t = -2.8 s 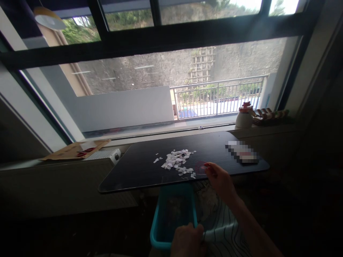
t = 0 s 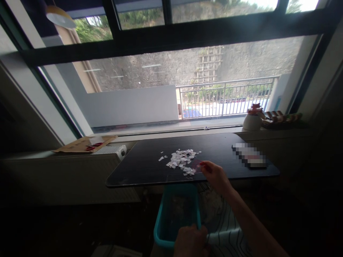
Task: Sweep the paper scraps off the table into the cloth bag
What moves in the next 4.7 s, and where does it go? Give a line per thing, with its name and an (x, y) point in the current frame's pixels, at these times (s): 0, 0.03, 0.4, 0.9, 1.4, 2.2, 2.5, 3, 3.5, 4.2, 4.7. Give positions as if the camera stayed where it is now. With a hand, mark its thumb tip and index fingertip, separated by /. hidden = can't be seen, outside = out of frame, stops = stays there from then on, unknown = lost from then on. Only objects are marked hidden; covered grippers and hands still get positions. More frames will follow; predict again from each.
pink transparent protractor: (197, 168) (196, 168) (192, 171) (193, 170) (196, 166) (201, 165) (199, 165) (199, 166) (215, 172) (196, 170) (196, 165)
right hand: (203, 166)/(200, 164) (202, 166)/(199, 164) (197, 169)/(195, 167) (197, 170)/(195, 168) (200, 167)/(199, 165) (206, 166)/(204, 164) (205, 166)/(203, 164) (203, 165)/(202, 164) (217, 172)/(215, 171) (200, 170)/(198, 167) (201, 166)/(199, 164)

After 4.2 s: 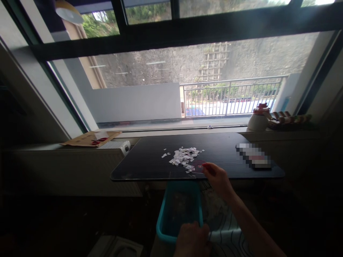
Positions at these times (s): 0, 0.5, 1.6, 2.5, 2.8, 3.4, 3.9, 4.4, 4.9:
pink transparent protractor: (199, 168) (199, 163) (197, 156) (197, 161) (198, 161) (198, 162) (205, 162) (209, 163) (191, 166)
right hand: (203, 168)/(201, 166) (204, 164)/(202, 162) (200, 158)/(199, 158) (201, 161)/(201, 164) (202, 161)/(202, 164) (201, 163)/(200, 165) (209, 162)/(208, 164) (212, 163)/(211, 163) (195, 166)/(193, 165)

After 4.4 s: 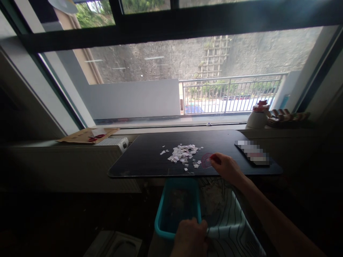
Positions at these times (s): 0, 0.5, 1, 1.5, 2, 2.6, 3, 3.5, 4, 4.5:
pink transparent protractor: (208, 161) (190, 163) (191, 164) (192, 162) (190, 163) (205, 160) (200, 162) (191, 163) stops
right hand: (211, 160)/(210, 161) (194, 163)/(192, 162) (196, 164)/(194, 162) (196, 162)/(194, 160) (195, 166)/(193, 163) (208, 163)/(207, 161) (205, 164)/(203, 163) (197, 165)/(195, 165) (197, 163)/(195, 163) (197, 162)/(194, 161)

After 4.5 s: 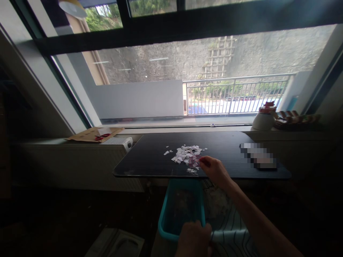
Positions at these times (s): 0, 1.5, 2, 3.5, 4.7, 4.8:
pink transparent protractor: (195, 162) (195, 169) (194, 169) (204, 162) (205, 161) (202, 161)
right hand: (200, 163)/(198, 163) (201, 169)/(199, 169) (199, 169)/(196, 168) (210, 162)/(208, 163) (210, 162)/(209, 162) (207, 161)/(205, 161)

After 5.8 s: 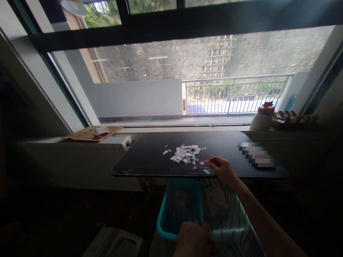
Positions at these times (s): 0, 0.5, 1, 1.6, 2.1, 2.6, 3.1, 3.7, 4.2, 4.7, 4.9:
pink transparent protractor: (205, 163) (205, 159) (206, 158) (202, 160) (214, 162) (216, 165) (220, 168) (212, 158) (213, 160) (213, 165) (212, 164)
right hand: (209, 162)/(208, 162) (209, 159)/(208, 159) (211, 159)/(209, 160) (209, 161)/(207, 162) (218, 163)/(216, 163) (221, 167)/(219, 167) (226, 172)/(224, 172) (216, 159)/(213, 157) (218, 160)/(215, 159) (218, 163)/(215, 163) (219, 163)/(215, 163)

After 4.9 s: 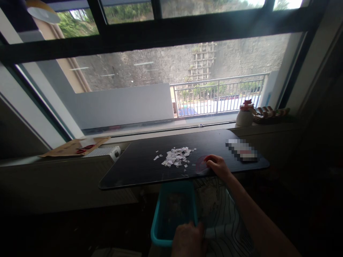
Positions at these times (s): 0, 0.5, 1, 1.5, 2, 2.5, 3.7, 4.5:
pink transparent protractor: (202, 164) (200, 162) (203, 159) (192, 170) (200, 164) (188, 175) (193, 158) (190, 173)
right hand: (208, 162)/(205, 163) (205, 161)/(203, 159) (205, 160)/(203, 159) (197, 169)/(195, 167) (203, 167)/(201, 165) (194, 175)/(191, 175) (199, 159)/(196, 159) (197, 172)/(195, 171)

